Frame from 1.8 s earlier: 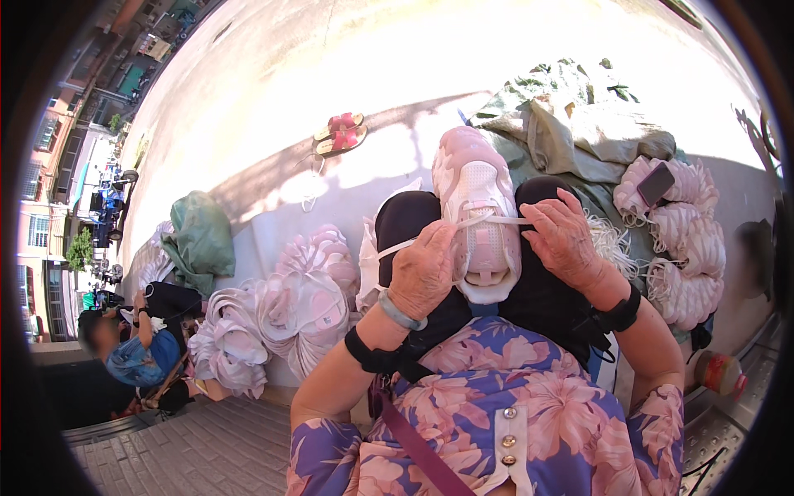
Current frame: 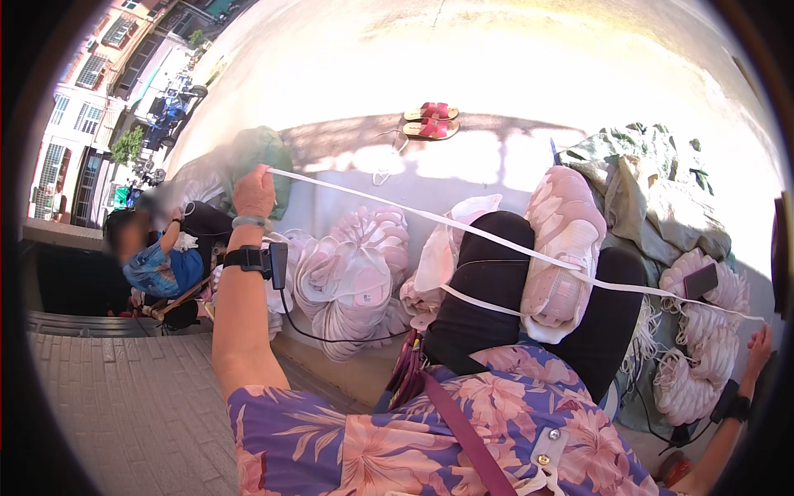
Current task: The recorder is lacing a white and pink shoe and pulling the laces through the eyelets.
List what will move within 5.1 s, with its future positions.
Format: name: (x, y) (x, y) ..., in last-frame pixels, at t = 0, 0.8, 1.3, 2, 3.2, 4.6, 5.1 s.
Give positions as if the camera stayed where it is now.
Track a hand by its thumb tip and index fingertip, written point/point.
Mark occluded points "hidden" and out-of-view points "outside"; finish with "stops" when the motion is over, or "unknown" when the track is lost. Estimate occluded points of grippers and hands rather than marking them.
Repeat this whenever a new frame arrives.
white shoelace: (573, 269) (565, 264) (566, 267) (569, 266) (564, 263) (564, 260) (568, 246)
left hand: (270, 176)/(269, 178) (551, 257)/(549, 270) (533, 257)/(532, 265) (542, 265)/(540, 269) (543, 264)/(539, 259) (541, 250)/(542, 243) (551, 237)/(553, 232)

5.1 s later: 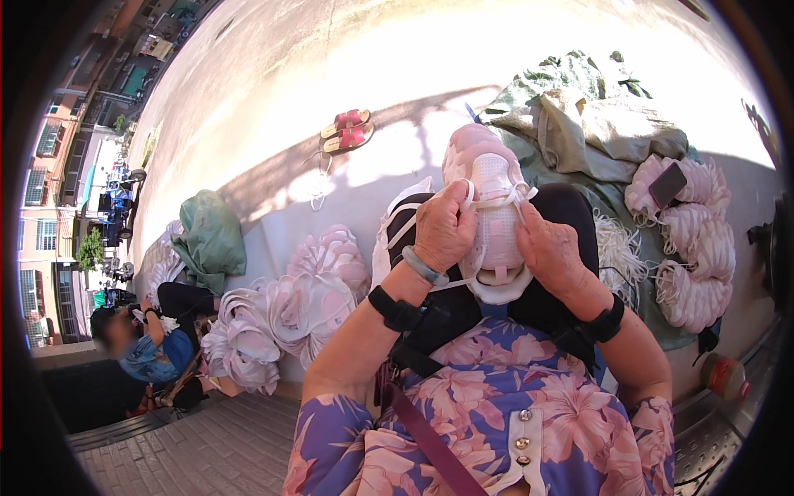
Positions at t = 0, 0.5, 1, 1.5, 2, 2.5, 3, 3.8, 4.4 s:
white shoelace: (494, 203) (493, 204) (451, 206) (458, 209) (482, 213) (491, 217) stops
left hand: (470, 202)/(471, 196) (484, 243)/(468, 206) (467, 236)/(465, 203) (465, 239)/(473, 211) (461, 245)/(469, 215) (459, 222)/(453, 199) (451, 205)/(455, 216) (477, 244)/(466, 216) (489, 238)/(488, 225)
right hand: (518, 227)/(524, 214) (519, 239)/(518, 221) (481, 221)/(482, 209) (483, 228)/(481, 216) (569, 239)/(569, 238) (637, 272)/(638, 266) (543, 251)/(541, 231) (609, 267)/(614, 267) (503, 264)/(515, 210)

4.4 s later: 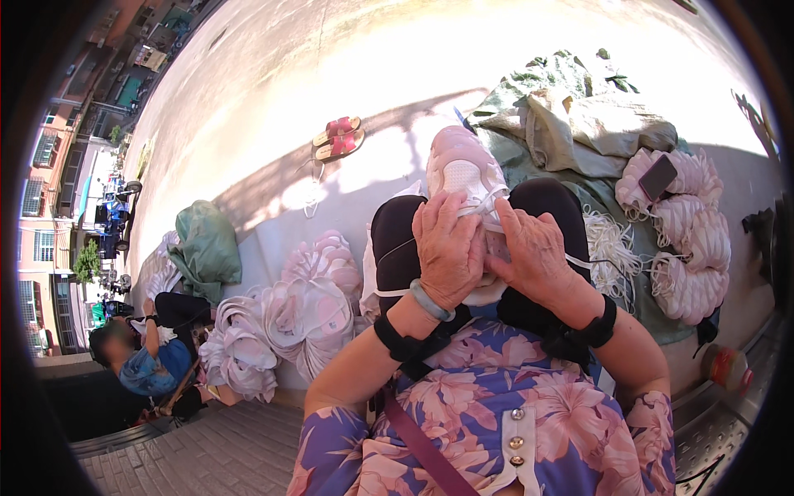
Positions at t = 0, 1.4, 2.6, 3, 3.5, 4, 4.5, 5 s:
white shoelace: (478, 208) (495, 200) (476, 213) (477, 210) (475, 207) (475, 208) (472, 212) (473, 218)
left hand: (476, 233)/(474, 220) (495, 218)/(489, 207) (446, 234)/(438, 226) (456, 234)/(448, 215) (456, 208)/(458, 200) (457, 226)/(457, 210) (462, 232)/(447, 224) (394, 264)/(383, 275)
right hand: (491, 259)/(501, 204) (509, 229)/(508, 207) (507, 219)/(509, 199) (507, 209)/(505, 195) (496, 202)/(495, 198) (490, 216)/(503, 226) (491, 215)/(505, 214) (493, 227)/(501, 211)

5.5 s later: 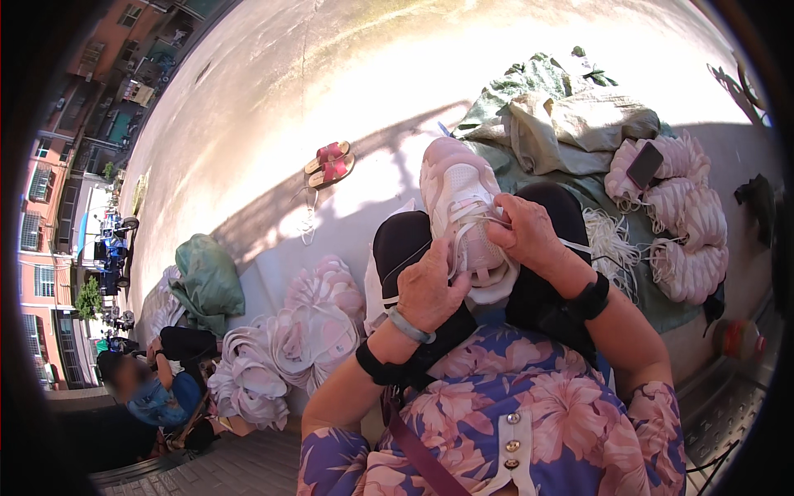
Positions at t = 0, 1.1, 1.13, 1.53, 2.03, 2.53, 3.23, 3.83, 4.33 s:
white shoelace: (469, 217) (464, 227) (465, 229) (476, 227) (467, 222) (472, 232) (465, 233) (471, 227) (471, 226)
left hand: (468, 271)/(453, 241) (433, 272)/(420, 260) (429, 275)/(418, 263) (461, 242)/(459, 234) (430, 196)/(430, 171) (256, 271)/(256, 256) (219, 318)/(218, 326) (440, 253)/(444, 266) (435, 234)/(439, 247)
right hand: (491, 228)/(500, 210) (518, 241)/(521, 238) (518, 245)/(522, 242) (494, 328)/(493, 326) (527, 303)/(522, 298) (633, 249)/(637, 238) (728, 195)/(729, 187) (515, 241)/(511, 254) (520, 216)/(515, 227)

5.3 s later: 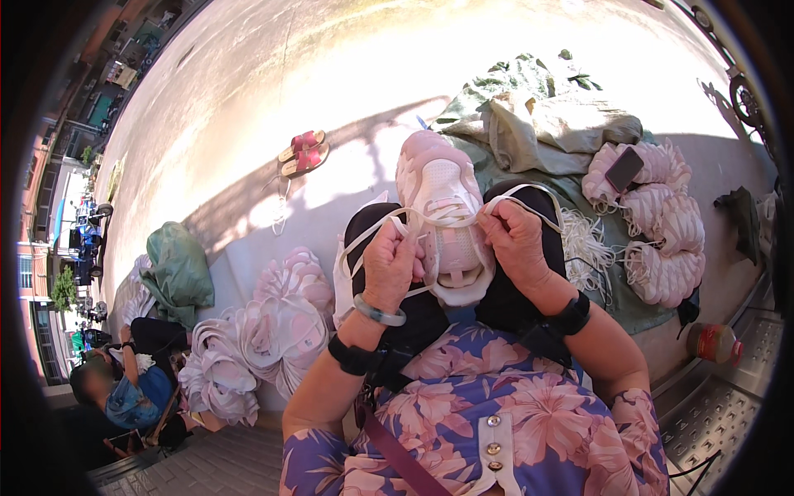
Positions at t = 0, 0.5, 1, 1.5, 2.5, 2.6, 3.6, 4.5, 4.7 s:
white shoelace: (449, 219) (446, 218) (446, 216) (447, 216) (432, 212) (432, 212) (444, 221) stops
left hand: (413, 232)/(417, 242) (417, 229)/(418, 236) (417, 224)/(413, 232) (440, 242)/(419, 220) (426, 247)/(422, 221) (427, 247)/(423, 221) (405, 231)/(392, 211) (424, 240)/(415, 225) (421, 236)/(413, 220)
right hand: (481, 216)/(486, 222) (473, 222)/(481, 221) (479, 222)/(484, 222) (479, 227)/(485, 229) (439, 237)/(439, 234) (439, 237)/(439, 233) (628, 264)/(629, 267) (705, 235)/(705, 233) (699, 236)/(698, 238)

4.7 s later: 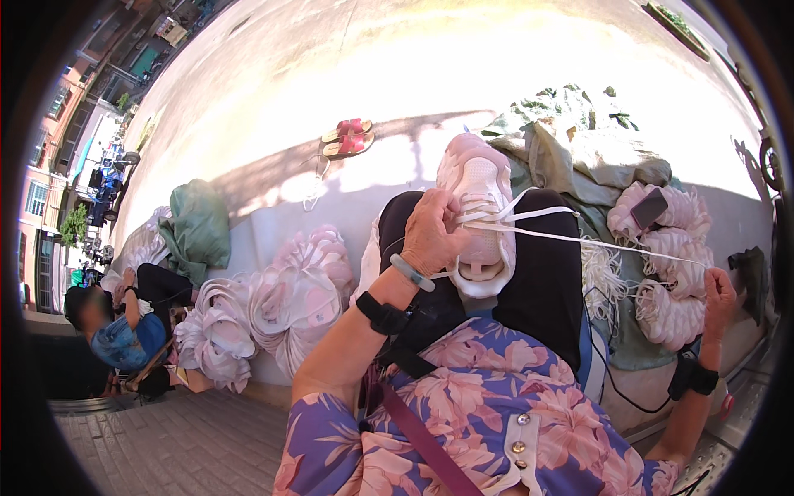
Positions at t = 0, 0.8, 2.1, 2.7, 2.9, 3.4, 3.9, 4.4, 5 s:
left hand: (462, 227)/(457, 210) (548, 290)/(544, 298) (461, 239)/(457, 231) (468, 237)/(466, 230) (475, 241)/(473, 235) (474, 242)/(476, 228) (475, 236)/(476, 227) (475, 236)/(476, 228) (463, 232)/(469, 218)
right hand: (710, 276)/(708, 279) (569, 293)/(571, 282) (509, 236)/(499, 219) (509, 231)/(503, 216) (510, 230)/(506, 217) (510, 236)/(504, 220) (502, 235)/(499, 224) (519, 224)/(521, 218) (617, 265)/(619, 261)

